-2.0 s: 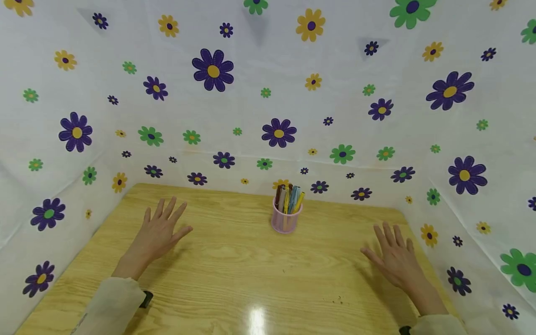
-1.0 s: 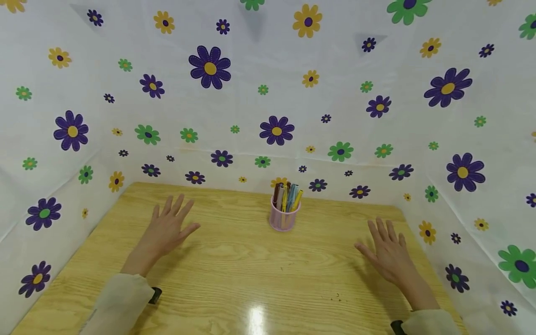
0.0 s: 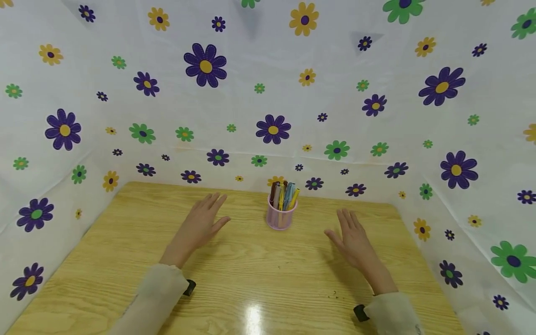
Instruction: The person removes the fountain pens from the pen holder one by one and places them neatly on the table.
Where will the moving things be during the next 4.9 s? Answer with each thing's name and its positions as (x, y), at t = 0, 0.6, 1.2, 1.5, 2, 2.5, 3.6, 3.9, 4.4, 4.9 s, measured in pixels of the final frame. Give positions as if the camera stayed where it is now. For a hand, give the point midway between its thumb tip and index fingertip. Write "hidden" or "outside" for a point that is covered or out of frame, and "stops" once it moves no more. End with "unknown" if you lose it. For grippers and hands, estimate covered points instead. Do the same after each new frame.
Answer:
pink pen holder: (281, 215) (281, 215) (281, 215) (281, 215) (281, 215) (280, 216) (276, 224) (275, 229) (272, 234) (269, 240)
yellow fountain pen: (293, 201) (293, 201) (293, 201) (293, 201) (293, 201) (293, 202) (290, 210) (288, 213) (285, 219) (282, 224)
left hand: (230, 205) (244, 203) (258, 194) (264, 194) (271, 196) (276, 198) (272, 205) (270, 208) (267, 214) (263, 219)
right hand: (333, 218) (311, 209) (303, 200) (299, 199) (294, 198) (291, 200) (288, 208) (286, 211) (283, 218) (279, 223)

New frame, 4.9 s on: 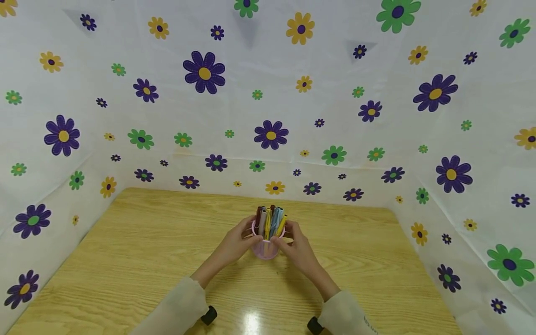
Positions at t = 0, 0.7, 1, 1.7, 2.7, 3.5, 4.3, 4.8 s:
pink pen holder: (267, 245) (261, 251) (258, 254) (250, 260) (238, 264) stops
yellow fountain pen: (281, 228) (274, 234) (272, 236) (263, 242) (252, 246) (250, 247) (251, 244) (254, 241)
left hand: (261, 223) (256, 230) (252, 233) (244, 238) (231, 242) stops
right hand: (277, 228) (271, 235) (268, 238) (260, 243) (249, 247) (252, 241) (255, 237) (260, 228)

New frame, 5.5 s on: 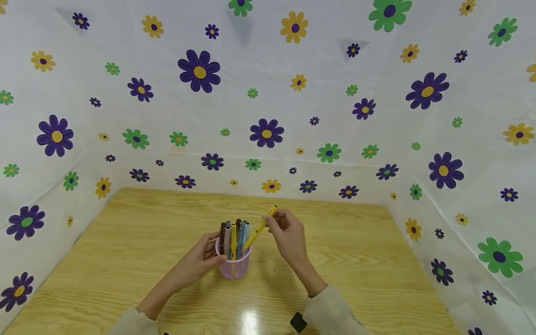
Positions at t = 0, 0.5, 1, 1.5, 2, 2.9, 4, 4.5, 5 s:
yellow fountain pen: (260, 229) (274, 218) (292, 216) (300, 221) (297, 227) (279, 247) (268, 258) (266, 261) (265, 265)
right hand: (269, 215) (283, 207) (299, 205) (306, 209) (302, 215) (283, 231) (272, 240) (270, 243) (269, 246)

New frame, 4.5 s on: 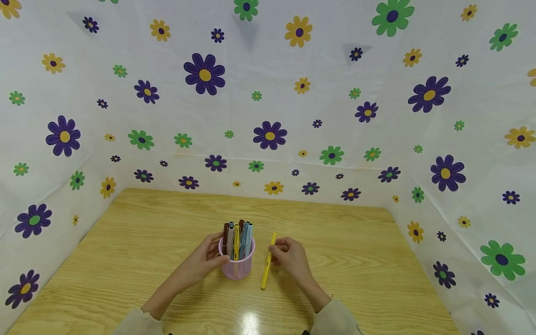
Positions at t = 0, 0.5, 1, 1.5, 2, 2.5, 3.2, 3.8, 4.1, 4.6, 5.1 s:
right hand: (272, 244) (271, 247) (270, 249) (270, 248) (270, 249) (271, 246) (267, 227) (258, 227) (253, 228) stops

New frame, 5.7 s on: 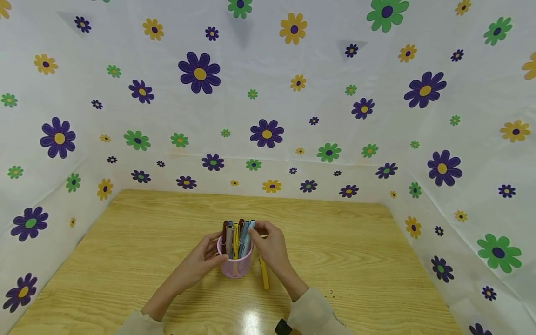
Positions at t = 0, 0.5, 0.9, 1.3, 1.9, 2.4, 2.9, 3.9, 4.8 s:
light blue fountain pen: (248, 239) (250, 237) (251, 237) (253, 234) (259, 230) (266, 225) (277, 221) (296, 227) (293, 240)
right hand: (251, 226) (255, 223) (258, 222) (262, 218) (269, 214) (277, 210) (288, 207) (305, 211) (302, 221)

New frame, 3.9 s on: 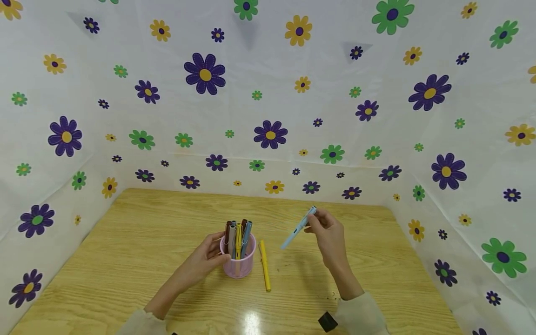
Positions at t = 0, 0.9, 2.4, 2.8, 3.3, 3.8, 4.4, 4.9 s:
light blue fountain pen: (299, 228) (295, 241) (284, 258) (281, 261) (279, 262) (277, 263) stops
right hand: (308, 212) (304, 222) (290, 237) (286, 239) (283, 240) (279, 242) stops

